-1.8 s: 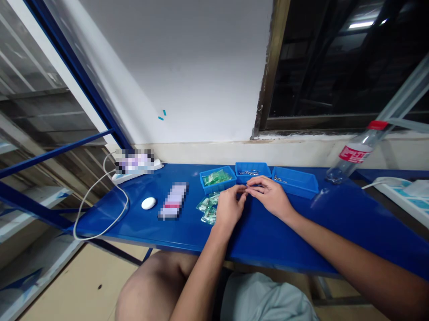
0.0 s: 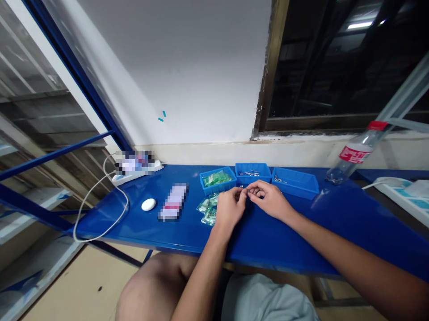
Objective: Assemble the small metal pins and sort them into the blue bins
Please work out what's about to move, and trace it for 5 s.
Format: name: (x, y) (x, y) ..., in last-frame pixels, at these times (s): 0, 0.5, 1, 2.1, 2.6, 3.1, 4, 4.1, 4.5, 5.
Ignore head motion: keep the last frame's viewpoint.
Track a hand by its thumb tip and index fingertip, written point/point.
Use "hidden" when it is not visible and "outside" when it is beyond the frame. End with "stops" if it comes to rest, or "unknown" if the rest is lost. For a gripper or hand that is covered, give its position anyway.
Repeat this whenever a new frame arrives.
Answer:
left hand: (246, 192)/(249, 193) (244, 197)/(248, 190) (249, 192)/(250, 191) (245, 194)/(248, 188) (243, 197)/(247, 184) (247, 194)/(249, 190) (247, 195)/(248, 184) (246, 195)/(248, 184) (246, 193)/(247, 184) (241, 186)/(246, 185)
right hand: (250, 194)/(247, 192) (247, 194)/(246, 192) (250, 194)/(246, 193) (250, 194)/(245, 193) (248, 195)/(246, 190) (250, 194)/(246, 193) (272, 178)/(268, 176) (274, 178)/(272, 178) (272, 178)/(273, 178) (237, 226)/(225, 219)

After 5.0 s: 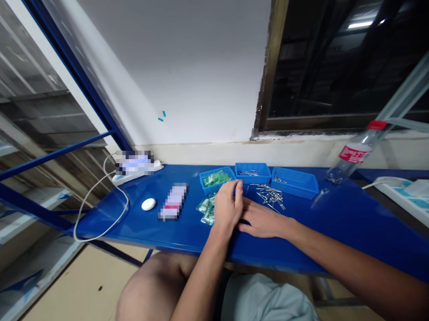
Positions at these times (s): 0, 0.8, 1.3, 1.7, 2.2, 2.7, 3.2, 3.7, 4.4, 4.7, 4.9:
small metal pin: hidden hidden hidden hidden (244, 190) (245, 189) (246, 191) (245, 189) (275, 177) hidden hidden
left hand: (240, 185)/(245, 184) (243, 186)/(246, 186) (244, 187)/(247, 187) (244, 188)/(246, 185) (246, 193)/(250, 188) (243, 195)/(248, 184) (246, 195)/(249, 191) (243, 196)/(246, 185) (246, 193)/(248, 188) stops
right hand: (237, 226)/(224, 218) (245, 207)/(237, 210) (246, 205)/(239, 207) (249, 197)/(242, 197) (250, 193)/(246, 193) (249, 195)/(246, 192) (249, 193)/(247, 191) (250, 194)/(246, 191) (275, 177)/(275, 179) (267, 179)/(267, 181) (249, 199)/(242, 194)

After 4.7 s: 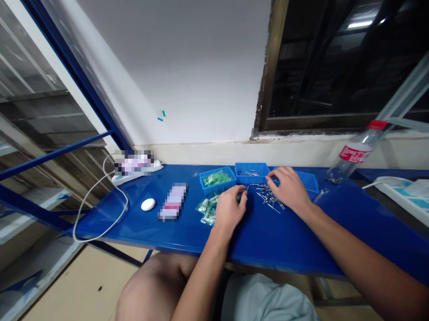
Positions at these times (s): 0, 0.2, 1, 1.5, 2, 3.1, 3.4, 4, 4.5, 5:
right hand: (267, 179)/(268, 181) (249, 199)/(242, 194) (250, 196)/(246, 200) (252, 193)/(242, 184) (251, 193)/(244, 188) (249, 195)/(246, 191) (251, 194)/(245, 191) (249, 193)/(246, 191) (251, 194)/(246, 193) (248, 194)/(246, 191)

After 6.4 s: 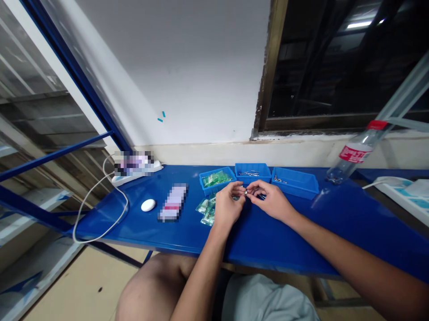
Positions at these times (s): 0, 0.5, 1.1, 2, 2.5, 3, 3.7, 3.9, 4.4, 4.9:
left hand: (243, 197)/(245, 185) (245, 197)/(248, 186) (246, 195)/(248, 188) (245, 196)/(248, 191) (246, 192)/(248, 188) (247, 193)/(249, 189) (250, 192)/(253, 193) stops
right hand: (249, 195)/(247, 191) (270, 179)/(265, 176) (268, 181)/(266, 182) (252, 196)/(246, 198) (254, 192)/(245, 188) (253, 193)/(246, 190) stops

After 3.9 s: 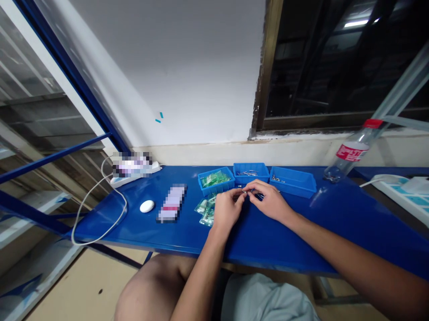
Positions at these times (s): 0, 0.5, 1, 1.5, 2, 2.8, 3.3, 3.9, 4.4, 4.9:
left hand: (245, 194)/(249, 192) (242, 196)/(246, 193) (245, 192)/(248, 194) (243, 195)/(247, 192) (245, 191)/(243, 186) (258, 209)/(260, 200) (246, 201)/(254, 198) (249, 193)/(243, 184) (247, 194)/(247, 190) (242, 197)/(245, 188)
right hand: (250, 194)/(244, 193) (246, 194)/(245, 191) (248, 194)/(246, 192) (246, 193)/(247, 189) (249, 191)/(251, 184) (276, 175)/(275, 178) (260, 181)/(258, 183) (251, 195)/(243, 190) stops

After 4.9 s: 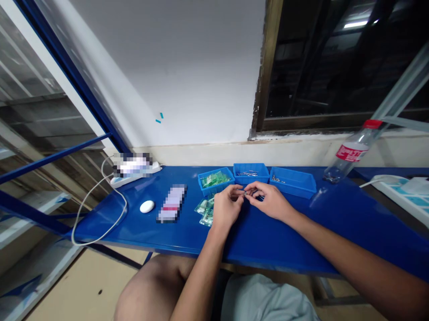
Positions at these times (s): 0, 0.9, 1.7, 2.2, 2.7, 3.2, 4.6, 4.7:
left hand: (242, 197)/(245, 189) (242, 197)/(247, 191) (244, 196)/(246, 193) (242, 197)/(246, 194) (248, 193)/(250, 195) (242, 199)/(244, 190) (231, 201)/(232, 194) (228, 199)/(231, 194)

